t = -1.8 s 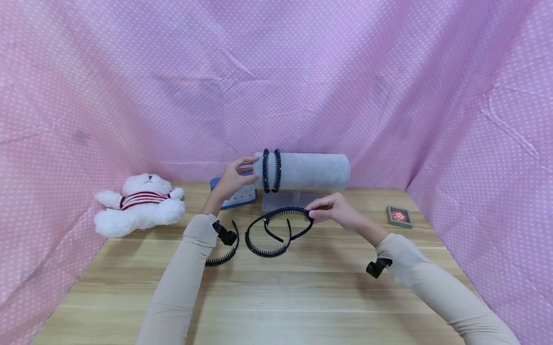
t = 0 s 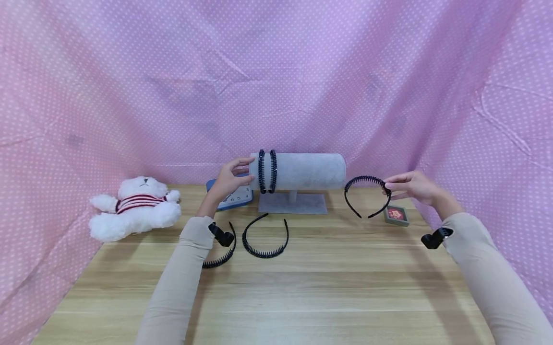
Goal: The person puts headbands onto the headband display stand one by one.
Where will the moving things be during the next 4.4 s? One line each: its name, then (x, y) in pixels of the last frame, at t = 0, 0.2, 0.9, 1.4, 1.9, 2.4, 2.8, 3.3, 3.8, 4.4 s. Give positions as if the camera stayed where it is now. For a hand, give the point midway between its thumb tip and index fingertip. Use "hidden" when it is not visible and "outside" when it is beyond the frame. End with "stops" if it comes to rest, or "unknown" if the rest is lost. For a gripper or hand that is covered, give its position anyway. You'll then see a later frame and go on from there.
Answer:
black toothed headband: (367, 195) (370, 190) (358, 172) (351, 168) (346, 168) (345, 169) (343, 170) stops
right hand: (384, 187) (385, 182) (367, 166) (357, 161) (349, 162) (345, 165) (344, 165) (342, 170) (341, 163) (339, 164)

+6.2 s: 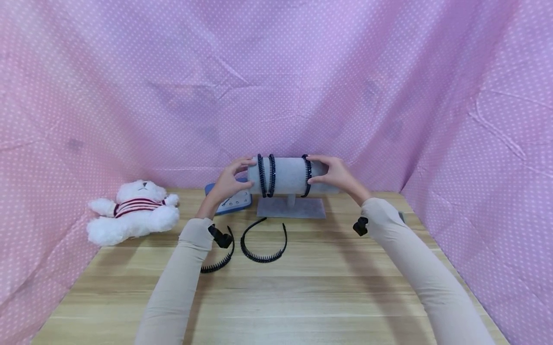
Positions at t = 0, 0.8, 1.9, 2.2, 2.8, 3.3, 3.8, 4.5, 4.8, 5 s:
black toothed headband: (308, 175) (296, 176) (284, 175) stops
right hand: (306, 170) (294, 168) (280, 172) (279, 173) (278, 174) (284, 195) (282, 241) (263, 262) stops

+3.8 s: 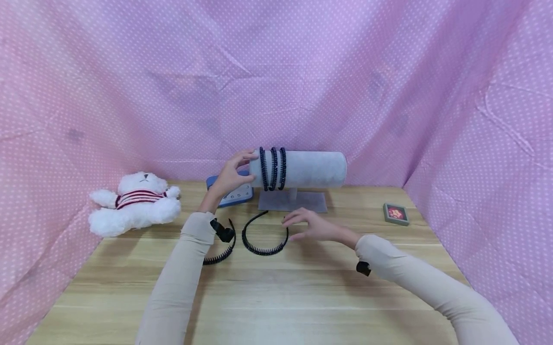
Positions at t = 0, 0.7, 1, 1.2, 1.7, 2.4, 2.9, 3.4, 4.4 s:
black toothed headband: (265, 236) (265, 236) (264, 236) (267, 237) (269, 236) (277, 230) (289, 220) (307, 211) (359, 203)
right hand: (283, 235) (265, 256) (263, 258) (263, 257) (266, 256) (277, 243) (294, 222) (315, 209) (371, 191)

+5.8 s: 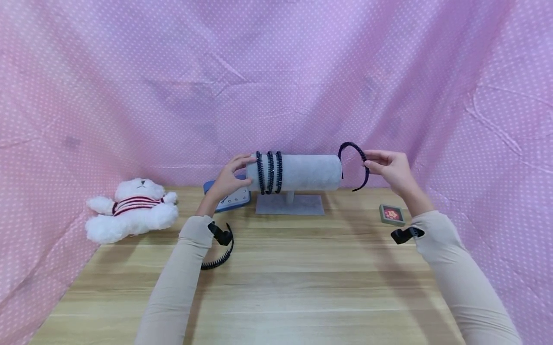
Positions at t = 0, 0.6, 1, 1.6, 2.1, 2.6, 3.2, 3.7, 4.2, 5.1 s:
black toothed headband: (354, 165) (337, 164) (329, 170) (320, 174) (321, 173) (314, 173) (318, 173) (317, 173) (317, 173) (308, 173)
right hand: (365, 158) (339, 160) (329, 162) (316, 163) (317, 167) (318, 163) (313, 157) (313, 160) (313, 163) (305, 164)

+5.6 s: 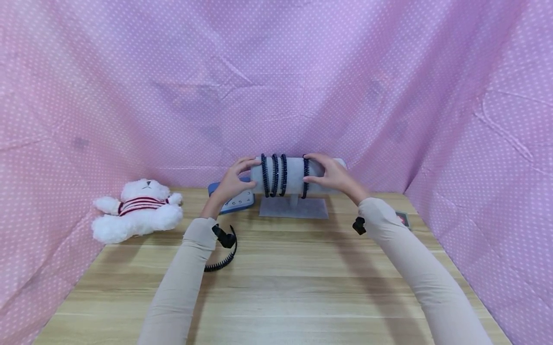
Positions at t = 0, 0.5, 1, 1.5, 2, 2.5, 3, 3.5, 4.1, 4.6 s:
black toothed headband: (306, 176) (303, 176) (306, 176) (301, 177) (296, 176) stops
right hand: (302, 168) (300, 167) (301, 167) (297, 166) (292, 164) (290, 166) (288, 168) (288, 169) (290, 167) (312, 169)

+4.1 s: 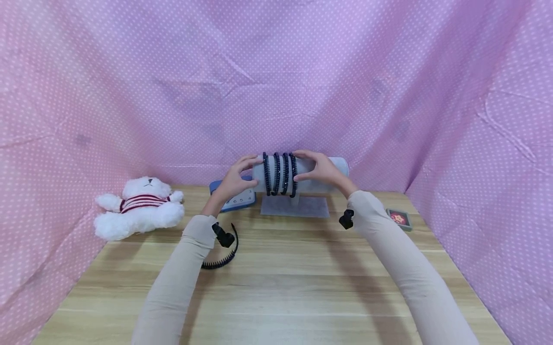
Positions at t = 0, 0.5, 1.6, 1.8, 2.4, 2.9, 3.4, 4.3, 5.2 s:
black toothed headband: (217, 249) (217, 249) (217, 249) (217, 249) (218, 246) (224, 239) (225, 240) (230, 230) (228, 212)
left hand: (258, 171) (250, 174) (218, 252) (215, 261) (206, 264) (216, 257) (217, 256) (226, 238) (222, 207)
right hand: (292, 166) (314, 168) (320, 168) stops

